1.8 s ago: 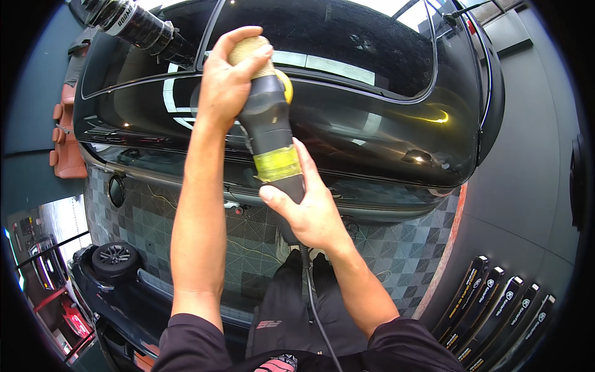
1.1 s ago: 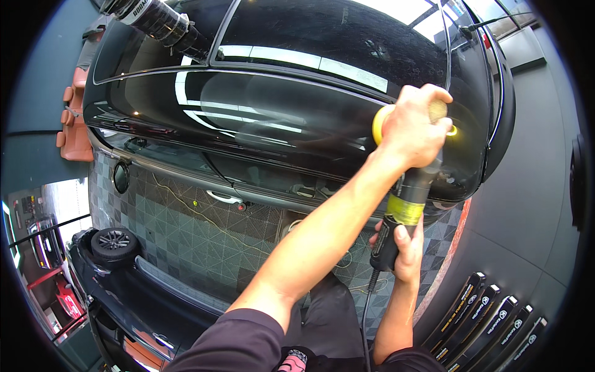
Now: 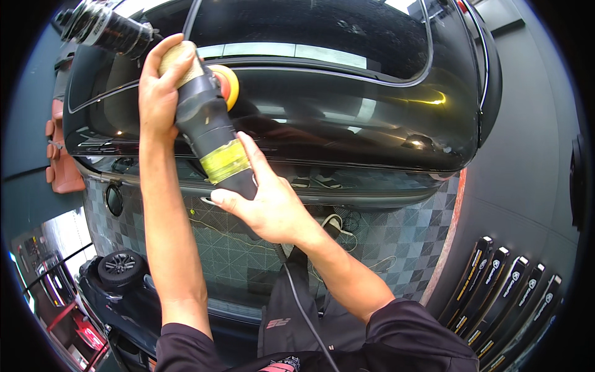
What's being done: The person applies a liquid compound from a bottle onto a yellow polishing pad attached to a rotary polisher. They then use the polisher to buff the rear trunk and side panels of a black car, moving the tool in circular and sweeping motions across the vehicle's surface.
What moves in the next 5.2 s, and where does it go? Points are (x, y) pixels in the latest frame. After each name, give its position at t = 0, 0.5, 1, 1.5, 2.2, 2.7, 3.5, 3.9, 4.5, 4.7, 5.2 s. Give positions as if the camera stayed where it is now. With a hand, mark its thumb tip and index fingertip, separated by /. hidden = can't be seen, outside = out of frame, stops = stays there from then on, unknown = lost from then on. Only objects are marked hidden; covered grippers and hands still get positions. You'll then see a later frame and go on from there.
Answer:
rotary polisher with yellow pad: (208, 128) (342, 142) (420, 170) (286, 153) (269, 170) (422, 181) (347, 186) (249, 189) (323, 189) (355, 190) (384, 187)
left hand: (188, 53)/(183, 37) (362, 63)/(344, 39) (452, 109)/(446, 86) (290, 76)/(277, 50) (247, 111)/(228, 87) (459, 152)/(462, 129) (367, 166)/(347, 135) (226, 167)/(192, 138) (355, 193)/(334, 153) (396, 199)/(401, 166) (427, 203)/(446, 179)
right hand: (219, 198)/(248, 134) (341, 212)/(357, 158) (409, 217)/(401, 194) (276, 227)/(305, 169) (281, 246)/(301, 178) (392, 237)/(402, 210) (332, 242)/(347, 202) (280, 231)/(282, 187) (306, 235)/(325, 196) (317, 234)/(339, 197) (330, 227)/(353, 191)

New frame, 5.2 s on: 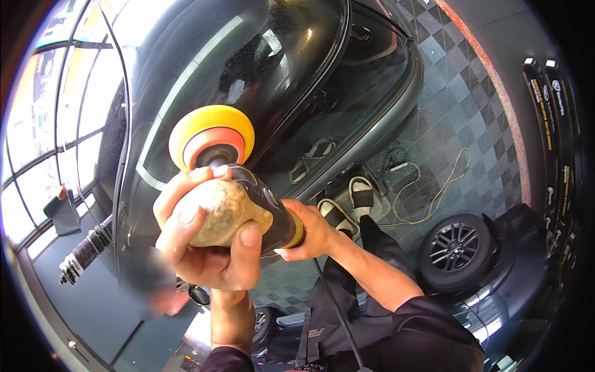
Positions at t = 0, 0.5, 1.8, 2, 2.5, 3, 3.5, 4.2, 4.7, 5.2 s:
rotary polisher with yellow pad: (249, 205) (240, 212) (258, 194) (263, 178) (256, 163) (247, 169) (260, 162) (278, 91) (311, 18) (365, 12)
left hand: (254, 223)/(183, 208) (289, 246)/(206, 230) (327, 219)/(289, 182) (331, 198)/(288, 136) (346, 99)/(269, 12) (318, 90)/(271, 21) (337, 52)/(295, 7) outside outside outside
right hand: (281, 250)/(272, 202) (264, 255)/(252, 211) (265, 252)/(254, 207) (265, 254)/(254, 203) (237, 261)/(236, 201) (222, 265)/(220, 202) (221, 283)/(213, 209) (229, 276)/(219, 170) (306, 250)/(245, 106) (456, 155)/(281, 68)

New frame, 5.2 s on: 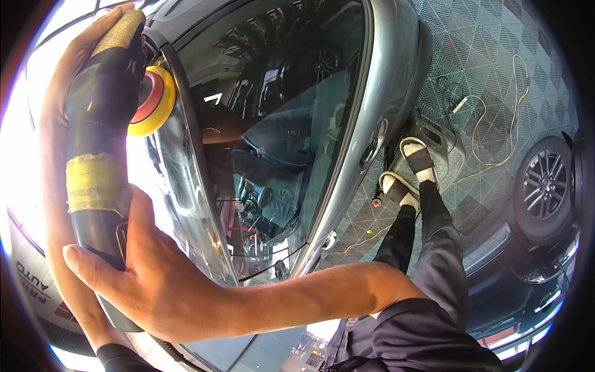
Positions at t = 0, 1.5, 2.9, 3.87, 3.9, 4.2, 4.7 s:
rotary polisher with yellow pad: (99, 130) (124, 122) (143, 209) (164, 45) (162, 47) (156, 65) (125, 134)
left hand: (137, 5)/(141, 9) (117, 8)/(126, 1) (93, 141)/(99, 122) outside/(123, 1) outside/(121, 4) (141, 13)/(113, 18) (117, 104)/(101, 101)
right hand: (78, 246)/(107, 191) (136, 241)/(144, 186) (182, 305)/(182, 200) (132, 28)/(199, 100) (128, 31)/(197, 102) (115, 60)/(194, 120) (119, 180)/(139, 137)

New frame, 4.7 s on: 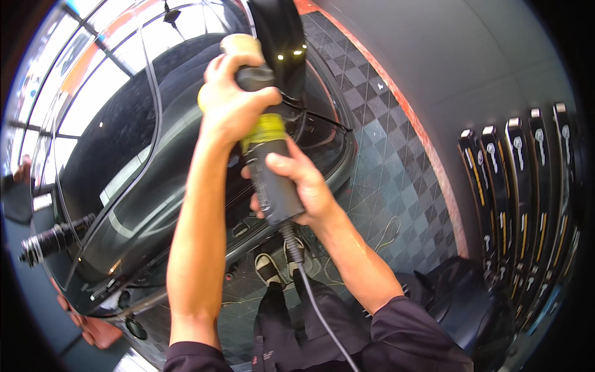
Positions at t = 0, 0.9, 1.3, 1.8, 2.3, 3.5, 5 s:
rotary polisher with yellow pad: (260, 121) (295, 168) (224, 157) (267, 153) (248, 162) (282, 196) (286, 176)
left hand: (265, 94)/(251, 66) (302, 164)/(299, 123) (230, 77)/(225, 55) (277, 76)/(272, 61) (255, 82)/(249, 65) (294, 152)/(263, 116) (309, 168)/(291, 142)
right hand: (272, 156)/(260, 132) (291, 228)/(290, 180) (227, 234)/(246, 175) (262, 229)/(272, 176) (245, 241)/(262, 181) (282, 255)/(286, 222) (295, 247)/(295, 217)

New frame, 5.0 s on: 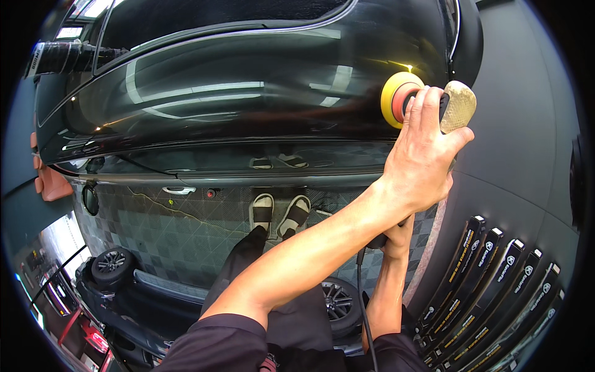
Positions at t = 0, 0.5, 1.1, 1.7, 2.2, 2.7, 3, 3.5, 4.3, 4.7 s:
rotary polisher with yellow pad: (423, 153) (371, 153) (212, 150) (185, 150) (367, 153) (379, 159) (294, 145) (134, 143) (152, 121) (280, 106)
left hand: (450, 164)/(463, 138) (387, 167)/(408, 125) (227, 162)/(196, 97) (150, 77)/(150, 51) (407, 89)/(393, 56) (430, 92)/(414, 59) (319, 59)/(299, 32) (98, 77)/(104, 61) (114, 43)/(128, 32) outside
right hand: (377, 218)/(382, 190) (317, 226)/(325, 201) (215, 230)/(238, 179) (204, 229)/(226, 174) (323, 227)/(339, 195) (335, 221)/(344, 199) (272, 224)/(290, 190) (158, 222)/(172, 156) (168, 196)/(195, 129) (301, 187)/(312, 130)

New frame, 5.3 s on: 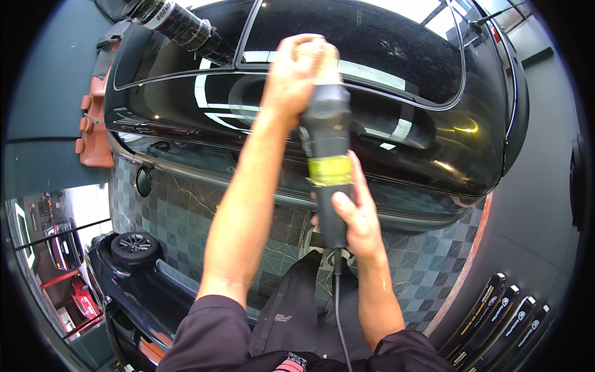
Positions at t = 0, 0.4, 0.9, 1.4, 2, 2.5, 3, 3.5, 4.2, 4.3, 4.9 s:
rotary polisher with yellow pad: (327, 132) (227, 111) (307, 124) (444, 167) (433, 187) (314, 163) (298, 185) (404, 209) (373, 194) (357, 192) (334, 181)
left hand: (320, 43)/(316, 39) (206, 41)/(216, 38) (289, 36)/(291, 33) (469, 97)/(456, 86) (467, 125)/(456, 113) (298, 80)/(300, 68) (254, 131)/(256, 111) (431, 197)/(422, 166) (412, 162)/(391, 131) (390, 155)/(366, 126) (340, 119)/(332, 95)
right hand: (335, 194)/(346, 153) (235, 174)/(260, 124) (314, 198)/(328, 149) (436, 228)/(431, 190) (396, 250)/(401, 220) (300, 239)/(324, 185) (312, 253)/(320, 200) (371, 258)/(381, 231) (339, 249)/(352, 221) (328, 249)/(342, 217) (319, 242)/(328, 209)

